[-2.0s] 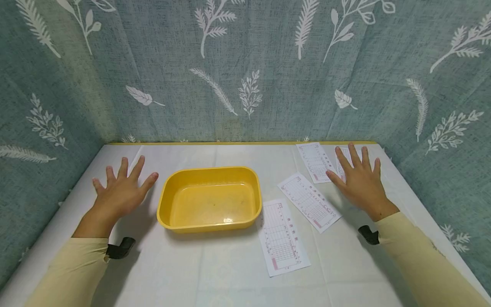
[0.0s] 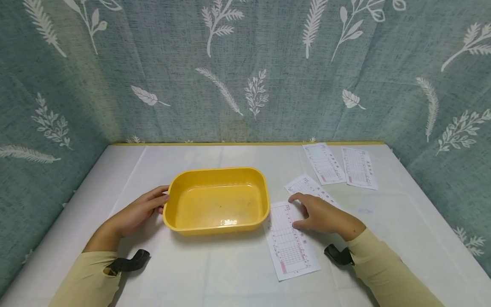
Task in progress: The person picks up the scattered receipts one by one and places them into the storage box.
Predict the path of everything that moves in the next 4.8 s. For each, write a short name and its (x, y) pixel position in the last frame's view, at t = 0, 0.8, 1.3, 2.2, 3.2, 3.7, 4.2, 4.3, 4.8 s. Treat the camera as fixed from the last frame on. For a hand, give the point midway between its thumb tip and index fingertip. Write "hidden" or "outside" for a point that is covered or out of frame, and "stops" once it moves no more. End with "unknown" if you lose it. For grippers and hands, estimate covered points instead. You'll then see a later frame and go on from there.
white paper receipt with red print: (292, 240) (292, 240) (292, 240) (296, 232) (300, 204) (300, 191) (299, 187) (298, 188) (293, 193)
right hand: (284, 213) (284, 214) (282, 212) (291, 210) (302, 183) (308, 173) (307, 170) (306, 171) (301, 175)

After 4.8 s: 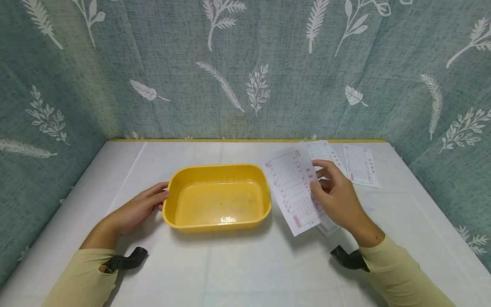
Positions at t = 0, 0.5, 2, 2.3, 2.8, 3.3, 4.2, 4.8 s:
white paper receipt with red print: (296, 191) (287, 192) (268, 191) (259, 189) (248, 189) (242, 190) (228, 191) (225, 194)
right hand: (304, 173) (297, 177) (274, 176) (266, 174) (255, 176) (246, 177) (228, 175) (224, 177)

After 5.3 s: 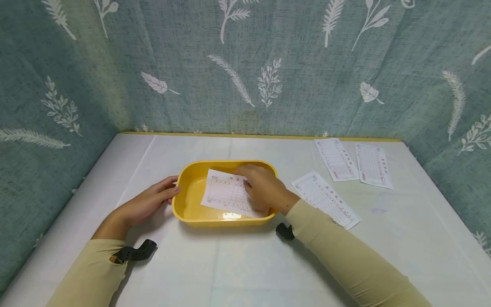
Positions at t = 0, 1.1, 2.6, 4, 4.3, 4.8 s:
right hand: (233, 178) (231, 187) (284, 181) (310, 187) stops

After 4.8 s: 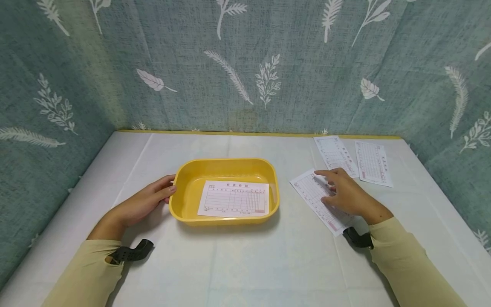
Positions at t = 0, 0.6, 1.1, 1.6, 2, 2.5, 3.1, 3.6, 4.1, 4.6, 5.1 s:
white paper receipt with red print: (321, 201) (321, 201) (328, 201) (329, 200) (328, 201) (330, 199) (330, 194) (331, 188) (329, 176) (317, 169) (313, 169)
right hand: (311, 186) (315, 186) (315, 186) (314, 187) (314, 188) (316, 190) (314, 181) (320, 176) (321, 164) (312, 166) (308, 171)

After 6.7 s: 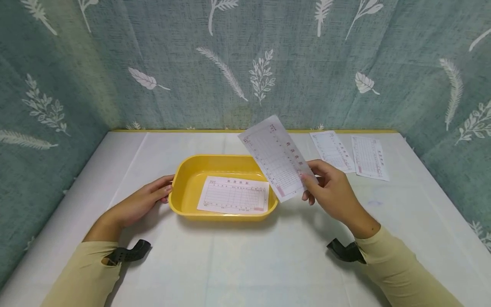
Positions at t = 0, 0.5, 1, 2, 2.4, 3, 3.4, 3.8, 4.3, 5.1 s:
white paper receipt with red print: (278, 159) (272, 162) (259, 164) (236, 170) (227, 177) (224, 189) (225, 191) stops
right hand: (293, 174) (288, 180) (278, 176) (254, 169) (245, 171) (242, 177) (238, 178) (237, 182) (238, 182) (257, 168)

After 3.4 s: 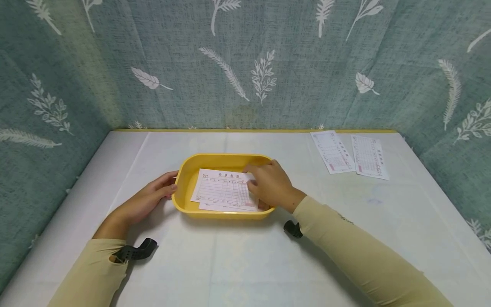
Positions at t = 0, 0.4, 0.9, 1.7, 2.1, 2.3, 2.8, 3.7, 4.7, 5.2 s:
white paper receipt with red print: (333, 152) (333, 152) (333, 152) (333, 152) (333, 152) (333, 152) (333, 152) (333, 152) (327, 158) (325, 160)
right hand: (239, 177) (239, 181) (240, 181) (259, 167) (284, 162) (295, 160) (318, 152) (334, 159) (331, 169) (329, 166)

